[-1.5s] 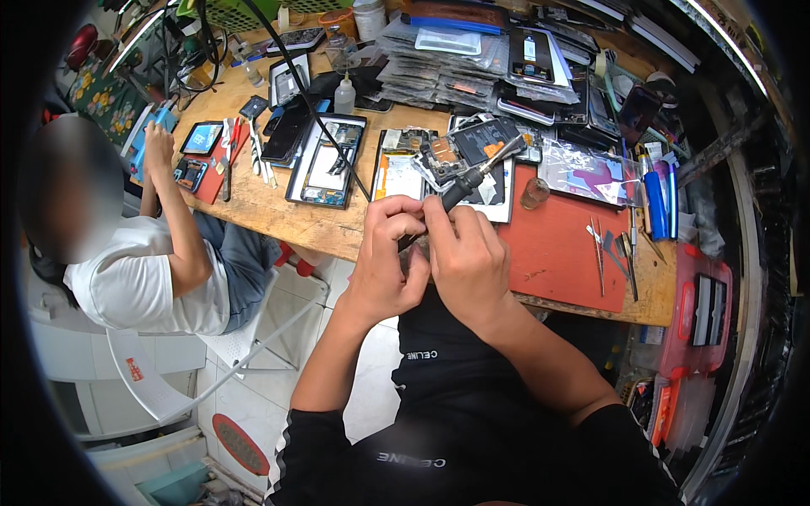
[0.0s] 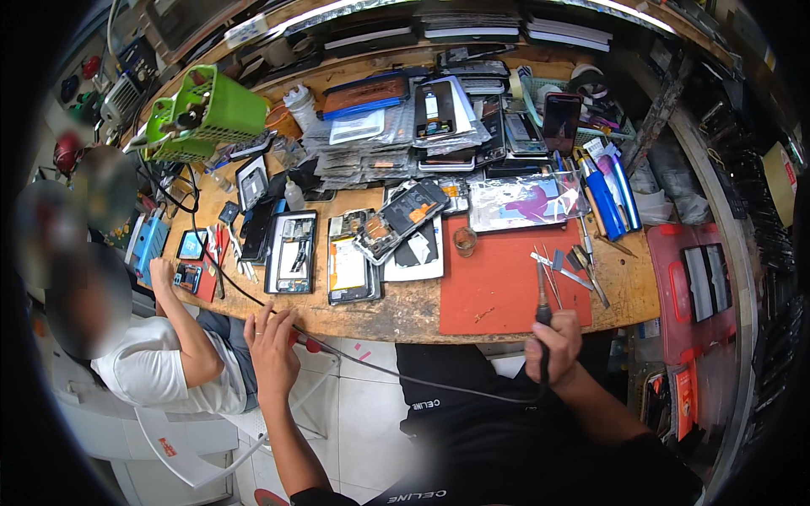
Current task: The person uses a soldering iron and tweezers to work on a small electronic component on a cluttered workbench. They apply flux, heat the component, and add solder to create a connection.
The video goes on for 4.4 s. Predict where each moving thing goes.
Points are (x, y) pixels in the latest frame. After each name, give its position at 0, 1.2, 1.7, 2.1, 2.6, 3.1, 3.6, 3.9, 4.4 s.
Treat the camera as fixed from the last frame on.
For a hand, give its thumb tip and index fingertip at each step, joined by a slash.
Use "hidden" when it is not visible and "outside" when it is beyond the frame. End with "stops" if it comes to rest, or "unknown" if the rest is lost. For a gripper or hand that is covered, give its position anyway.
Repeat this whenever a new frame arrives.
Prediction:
soldering iron with black handle: (544, 319) (543, 307) (544, 308) (560, 292) (524, 266) (519, 312) (538, 306) (536, 317) (527, 342)
white solder wire spool: hidden hidden hidden (352, 188) (470, 334) (452, 361) (432, 377) (444, 377) (459, 374)
left hand: (283, 341)/(291, 316) (277, 46)/(276, 39) (245, 58)/(252, 55) (320, 176)/(356, 167) (444, 304)/(475, 303) (481, 352)/(481, 345) (450, 356)/(453, 355) (453, 350)/(454, 343) (464, 352)/(466, 341)
right hand: (527, 339)/(533, 326) (523, 327)/(530, 304) (529, 321)/(533, 305) (540, 314)/(554, 293) (501, 317)/(511, 295) (512, 344)/(515, 335) (532, 343)/(530, 331) (534, 360)/(537, 322) (532, 363)/(531, 348)

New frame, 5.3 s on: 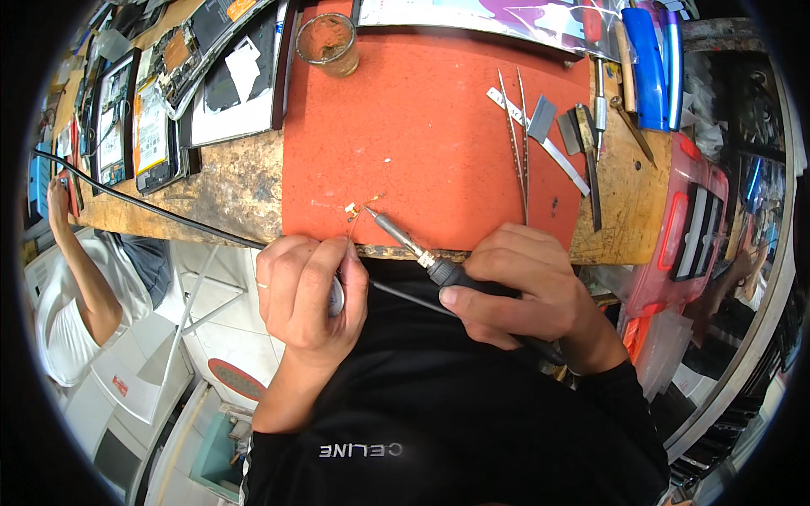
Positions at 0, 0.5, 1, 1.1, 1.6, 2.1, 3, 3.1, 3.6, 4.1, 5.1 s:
white solder wire spool: (335, 297) (330, 296) (333, 295) (333, 295) (332, 291) (330, 290) (334, 284) (334, 283) (328, 296) (321, 279) (320, 278)
left hand: (344, 248)/(340, 238) (339, 250)/(337, 239) (340, 251)/(338, 239) (340, 251)/(337, 239) (338, 248)/(339, 238) (339, 247)/(337, 239) (339, 246)/(338, 235) (339, 246)/(337, 236) (336, 263)/(343, 222) (329, 264)/(343, 215) (329, 267)/(345, 215)
right hand: (451, 320)/(445, 297) (457, 308)/(445, 294) (454, 304)/(439, 291) (455, 306)/(443, 294) (453, 305)/(441, 290) (453, 304)/(442, 291) (447, 298)/(439, 289) (450, 300)/(440, 291) stops

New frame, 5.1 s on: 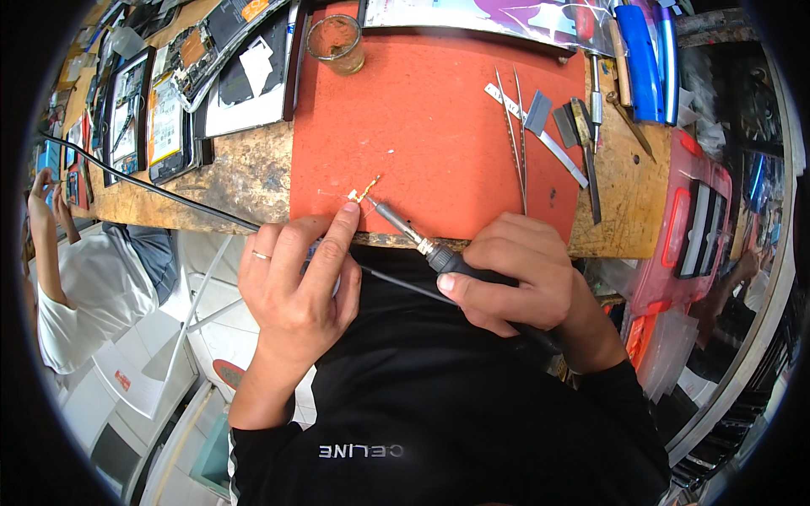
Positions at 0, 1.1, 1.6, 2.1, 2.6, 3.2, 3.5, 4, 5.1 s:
soldering iron with black handle: (445, 261) (441, 257) (441, 259) (440, 257) (444, 259) (439, 259) (442, 257) (505, 294) (594, 203)
white solder wire spool: (325, 268) (322, 259) (321, 258) (321, 258) (319, 259) (320, 261) (321, 260) (290, 277) hidden
left hand: (335, 259)/(350, 206) (341, 259)/(356, 207) (341, 259)/(354, 208) (340, 257)/(353, 209) (339, 258)/(352, 207) (339, 258)/(353, 208) (339, 257)/(352, 208) (313, 240)/(285, 204) unknown
right hand: (456, 293)/(442, 280) (451, 294)/(438, 278) (453, 295)/(440, 278) (452, 297)/(439, 278) (455, 296)/(442, 278) (452, 294)/(439, 278) (455, 295)/(440, 280) (507, 307)/(508, 298) (559, 214)/(590, 231)

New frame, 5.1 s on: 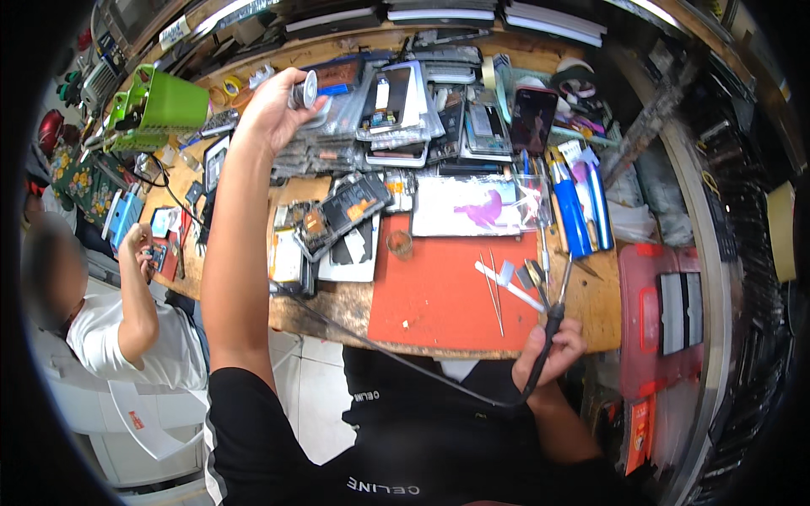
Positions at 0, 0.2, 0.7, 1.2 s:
soldering iron with black handle: (554, 319) (549, 325) (545, 324) (509, 321)
left hand: (302, 66)/(306, 70) (263, 29)/(246, 40) (258, 28)/(247, 30) (331, 343)/(306, 329)
right hand: (532, 332)/(554, 337) (524, 340)/(549, 345) (521, 338)/(540, 341) (495, 344)/(488, 310)

